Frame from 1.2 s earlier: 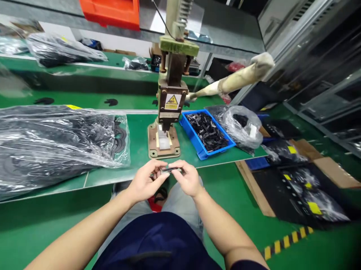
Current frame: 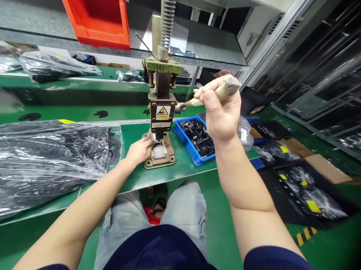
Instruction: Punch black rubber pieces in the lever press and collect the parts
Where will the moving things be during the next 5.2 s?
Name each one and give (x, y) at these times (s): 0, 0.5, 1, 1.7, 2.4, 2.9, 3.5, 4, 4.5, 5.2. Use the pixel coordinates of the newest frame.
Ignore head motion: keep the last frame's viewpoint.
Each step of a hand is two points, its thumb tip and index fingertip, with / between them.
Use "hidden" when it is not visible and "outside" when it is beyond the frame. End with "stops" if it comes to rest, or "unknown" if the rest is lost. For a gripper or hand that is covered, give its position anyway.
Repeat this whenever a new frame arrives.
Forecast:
tape-wrapped press lever: (208, 96) (189, 131) stops
curved black rubber piece: hidden hidden (113, 152) (134, 146) (154, 143) (155, 144) stops
curved black rubber piece: hidden hidden hidden hidden hidden hidden (116, 151) (114, 153) (118, 144) (149, 142)
left hand: (152, 145)/(155, 145) (152, 145)/(155, 145) (117, 159)/(112, 152) (139, 152)/(128, 152) (158, 141)/(150, 143) (158, 142)/(151, 143) (123, 154)/(123, 153) (116, 159)/(115, 156) (125, 147)/(116, 150) (154, 142)/(149, 143)
right hand: (212, 92)/(202, 86) (191, 153)/(191, 159) stops

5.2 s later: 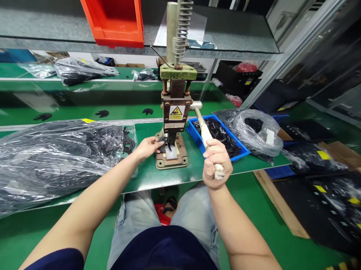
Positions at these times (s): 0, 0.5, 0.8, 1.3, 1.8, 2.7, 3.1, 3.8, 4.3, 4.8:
tape-wrapped press lever: (206, 134) (206, 134) (206, 133) (206, 134) (206, 133) (235, 95) stops
curved black rubber piece: (170, 145) (170, 145) (170, 145) (170, 145) (170, 145) (174, 176) (178, 176) (175, 177) (199, 143) hidden
curved black rubber piece: (161, 143) (163, 144) (162, 144) (162, 145) (163, 145) (164, 176) (168, 177) (170, 180) (195, 142) hidden
left hand: (166, 143)/(161, 144) (167, 143)/(159, 144) (167, 145)/(162, 145) (167, 146)/(162, 145) (168, 145)/(163, 145) (169, 176)/(162, 178) (173, 176)/(164, 179) (174, 176)/(169, 170) (170, 183)/(167, 185) (170, 186)/(166, 189)
right hand: (207, 161)/(207, 163) (208, 160)/(207, 163) (208, 160)/(207, 163) (208, 160)/(207, 163) (210, 157)/(210, 160) (168, 178)/(172, 175) (173, 178)/(175, 177) (178, 184)/(176, 180) (202, 139)/(200, 139) (213, 108)/(214, 105)

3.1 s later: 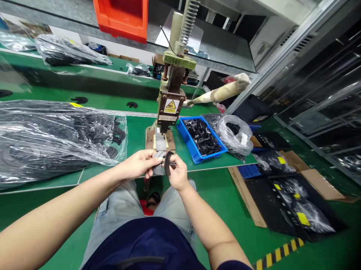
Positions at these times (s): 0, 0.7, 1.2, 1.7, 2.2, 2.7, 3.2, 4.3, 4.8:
curved black rubber piece: (168, 163) (165, 165) (188, 138) hidden hidden hidden hidden hidden hidden
curved black rubber piece: (160, 162) (160, 165) (184, 136) hidden hidden hidden hidden hidden hidden
small black clip strip: hidden hidden hidden hidden (203, 143) (201, 141) (170, 166) (161, 186) (153, 158)
left hand: (165, 160)/(156, 164) (165, 161)/(160, 157) (159, 171)/(156, 173) (159, 174)/(154, 177) (158, 177)/(154, 178) (159, 177)/(154, 178) (160, 174)/(162, 162) (163, 188)/(160, 187) (156, 158)/(154, 156)
right hand: (164, 163)/(165, 164) (168, 168)/(166, 166) (191, 134)/(189, 134) (203, 109)/(203, 107) (201, 147)/(202, 141) (205, 142)/(204, 141) (176, 166)/(174, 177) (162, 182)/(162, 191) (148, 189)/(149, 188)

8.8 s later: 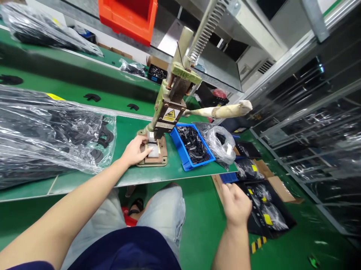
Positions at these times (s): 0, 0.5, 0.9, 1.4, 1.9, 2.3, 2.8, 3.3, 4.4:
tape-wrapped press lever: (219, 113) (219, 113) (219, 113) (218, 113) (195, 139) (192, 140) stops
curved black rubber piece: hidden hidden hidden hidden hidden hidden (109, 136) (134, 142) (153, 142)
left hand: (151, 149)/(149, 141) (151, 149)/(149, 141) (151, 149)/(149, 141) (151, 149)/(149, 141) (151, 149)/(149, 141) (140, 141)/(140, 137) (105, 136)/(113, 134) (129, 143)/(132, 142) (155, 142)/(149, 141)

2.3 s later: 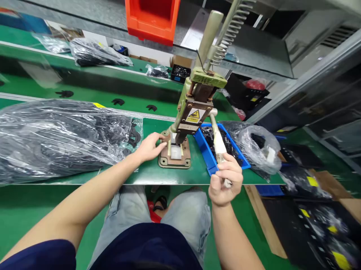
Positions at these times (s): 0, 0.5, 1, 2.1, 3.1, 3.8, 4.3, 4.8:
curved black rubber piece: hidden (136, 138) (157, 145) (175, 144) (179, 145) stops
curved black rubber piece: hidden hidden hidden hidden (130, 143) (131, 142) (134, 143) (147, 138)
left hand: (163, 143)/(163, 139) (133, 138)/(140, 136) (152, 145)/(155, 143) (177, 144)/(171, 143) (127, 146)/(131, 141) (131, 146)/(130, 142) (137, 148)/(136, 139) (154, 137)/(149, 140)

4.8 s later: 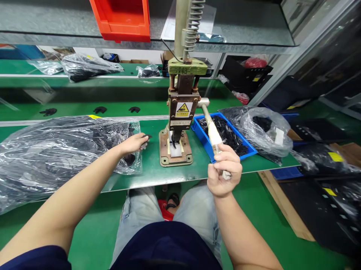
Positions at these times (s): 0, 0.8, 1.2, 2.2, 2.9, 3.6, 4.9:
tape-wrapped press lever: (214, 134) (214, 135) (214, 134) (252, 89) stops
small black clip strip: hidden hidden hidden (177, 165) (184, 172) hidden hidden
curved black rubber piece: (174, 143) (174, 143) (174, 143) (177, 162) (180, 172) (180, 174) hidden
curved black rubber piece: (145, 141) (166, 142) (167, 141) (168, 166) (173, 171) (176, 175) hidden
left hand: (151, 139)/(147, 143) (171, 141)/(165, 142) (172, 142)/(164, 142) (172, 161)/(164, 165) (179, 167)/(170, 168) (179, 170)/(169, 177) (171, 182)/(167, 186)
right hand: (209, 165)/(215, 166) (209, 165)/(216, 167) (210, 164)/(217, 167) (178, 168)/(180, 159) (181, 174)/(179, 172) (183, 179)/(180, 176) unknown

